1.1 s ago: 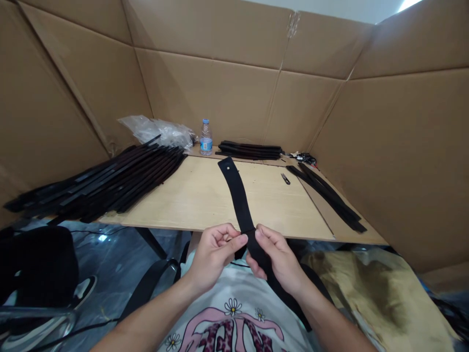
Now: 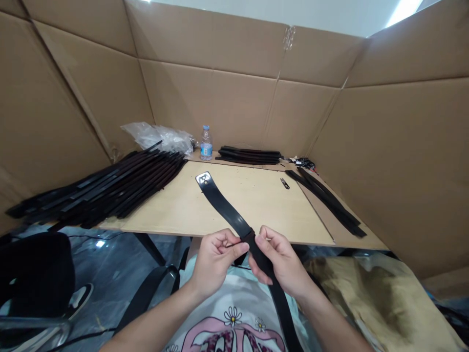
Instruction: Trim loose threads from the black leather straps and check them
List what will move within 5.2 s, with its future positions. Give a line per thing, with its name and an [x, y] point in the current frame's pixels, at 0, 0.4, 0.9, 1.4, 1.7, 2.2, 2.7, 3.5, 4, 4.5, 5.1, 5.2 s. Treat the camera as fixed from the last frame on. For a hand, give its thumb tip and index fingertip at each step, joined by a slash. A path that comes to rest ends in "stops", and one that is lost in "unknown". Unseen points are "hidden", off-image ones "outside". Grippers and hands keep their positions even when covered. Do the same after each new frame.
left hand: [250, 243]/[235, 251] [249, 237]/[237, 251] [252, 246]/[234, 242] [248, 241]/[237, 241] [248, 242]/[236, 246] [245, 238]/[234, 247] [254, 254]/[245, 244] [249, 241]/[248, 245] [254, 253]/[253, 256] [254, 251]/[249, 256] [249, 246]/[240, 255] [245, 243]/[243, 255]
right hand: [257, 233]/[261, 249] [258, 237]/[261, 246] [248, 246]/[253, 250] [245, 254]/[241, 234] [243, 261]/[247, 251] [252, 242]/[256, 252] [245, 263]/[249, 247] [255, 241]/[243, 249] [258, 237]/[260, 269] [259, 239]/[258, 274] [260, 234]/[255, 267] [259, 235]/[250, 263]

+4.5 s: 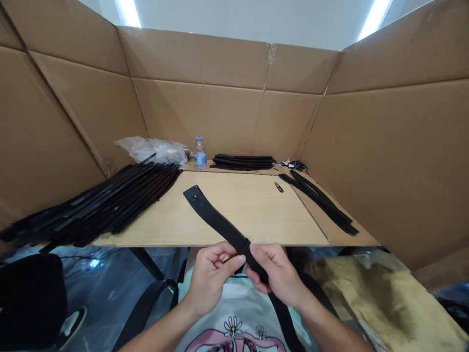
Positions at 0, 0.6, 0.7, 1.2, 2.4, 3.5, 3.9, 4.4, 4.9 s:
black leather strap: [251, 257] [251, 255] [251, 255] [251, 257] [243, 255] [244, 253] [245, 252] [243, 251] [247, 252]
left hand: [246, 255]/[243, 260] [242, 251]/[234, 261] [238, 248]/[237, 260] [238, 253]/[238, 259] [249, 261]/[231, 254] [244, 250]/[228, 258] [240, 245]/[227, 259] [238, 244]/[224, 255] [242, 250]/[229, 256]
right hand: [251, 243]/[253, 278] [252, 238]/[249, 272] [251, 240]/[245, 268] [253, 242]/[243, 272] [243, 256]/[238, 254] [246, 243]/[254, 258] [245, 242]/[251, 256] [244, 251]/[245, 249] [241, 259]/[250, 253]

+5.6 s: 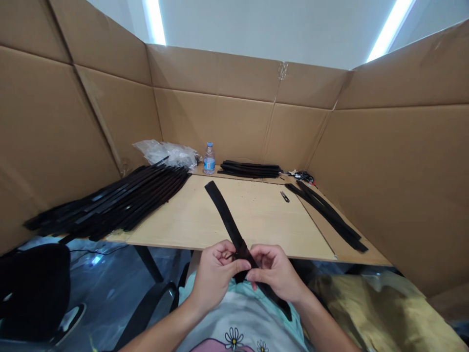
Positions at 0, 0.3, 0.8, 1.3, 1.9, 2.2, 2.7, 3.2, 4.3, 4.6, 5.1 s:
left hand: [254, 263]/[239, 258] [254, 263]/[235, 264] [251, 262]/[237, 255] [247, 252]/[233, 262] [252, 263]/[235, 265] [254, 262]/[236, 265] [253, 264]/[238, 256] [252, 258]/[241, 263] [249, 250]/[237, 259] [252, 259]/[236, 254] [252, 258]/[238, 254]
right hand: [245, 280]/[248, 263] [243, 279]/[260, 264] [249, 265]/[241, 251] [254, 256]/[258, 265] [243, 282]/[251, 268] [246, 271]/[261, 266] [244, 274]/[242, 256] [247, 263]/[249, 252] [252, 249]/[240, 260] [252, 253]/[241, 242] [245, 272]/[237, 245]

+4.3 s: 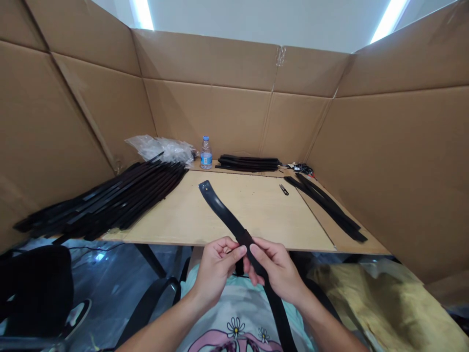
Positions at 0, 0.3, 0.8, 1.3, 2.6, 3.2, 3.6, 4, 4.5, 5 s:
left hand: [248, 245]/[236, 254] [251, 254]/[235, 249] [251, 254]/[237, 250] [249, 250]/[238, 254] [249, 243]/[239, 255] [254, 257]/[240, 253] [249, 246]/[240, 255] [251, 250]/[240, 261] [247, 249]/[238, 255] [255, 262]/[236, 259]
right hand: [251, 245]/[239, 256] [251, 249]/[240, 237] [244, 268]/[236, 241] [240, 270]/[242, 252] [252, 238]/[255, 252] [247, 269]/[248, 256] [250, 249]/[258, 252] [254, 237]/[260, 251] [253, 248]/[255, 251] [243, 289]/[250, 263]

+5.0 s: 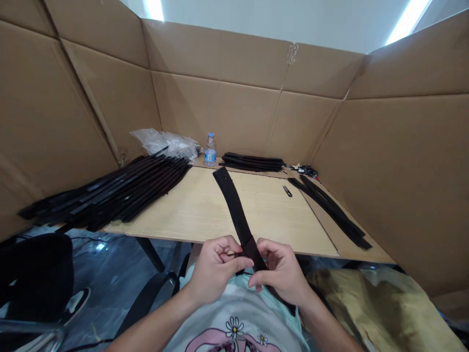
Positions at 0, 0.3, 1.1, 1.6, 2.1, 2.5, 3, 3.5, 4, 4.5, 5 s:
left hand: [259, 264]/[240, 260] [256, 258]/[241, 263] [259, 266]/[246, 255] [256, 254]/[242, 263] [250, 244]/[237, 259] [260, 268]/[243, 256] [257, 259]/[239, 258] [250, 246]/[236, 253] [253, 251]/[238, 253] [255, 251]/[240, 258] [252, 245]/[241, 258]
right hand: [246, 291]/[253, 264] [248, 270]/[262, 262] [249, 276]/[253, 261] [262, 244]/[268, 259] [262, 247]/[262, 257] [246, 283]/[248, 256] [258, 247]/[261, 261] [256, 249]/[255, 258] [243, 272]/[254, 260] [260, 239]/[259, 257] [258, 238]/[260, 257]

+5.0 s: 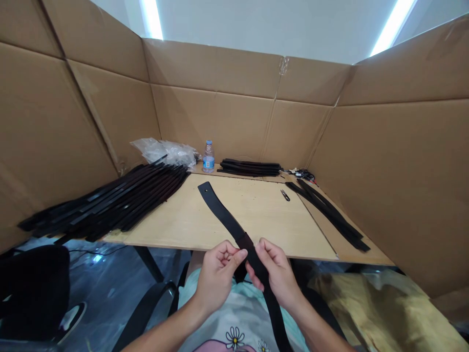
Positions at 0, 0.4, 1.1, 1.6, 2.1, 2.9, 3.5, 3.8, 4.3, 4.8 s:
left hand: [249, 249]/[239, 263] [253, 256]/[237, 256] [252, 259]/[237, 263] [245, 244]/[233, 259] [250, 255]/[234, 253] [252, 255]/[240, 263] [249, 254]/[240, 249] [249, 257]/[239, 255] [240, 242]/[225, 251] [244, 247]/[235, 244]
right hand: [255, 243]/[258, 262] [248, 257]/[242, 242] [254, 251]/[260, 262] [250, 247]/[251, 253] [240, 274]/[241, 259] [253, 243]/[258, 262] [247, 262]/[245, 248] [242, 276]/[252, 262] [251, 249]/[248, 254] [241, 268]/[237, 253]

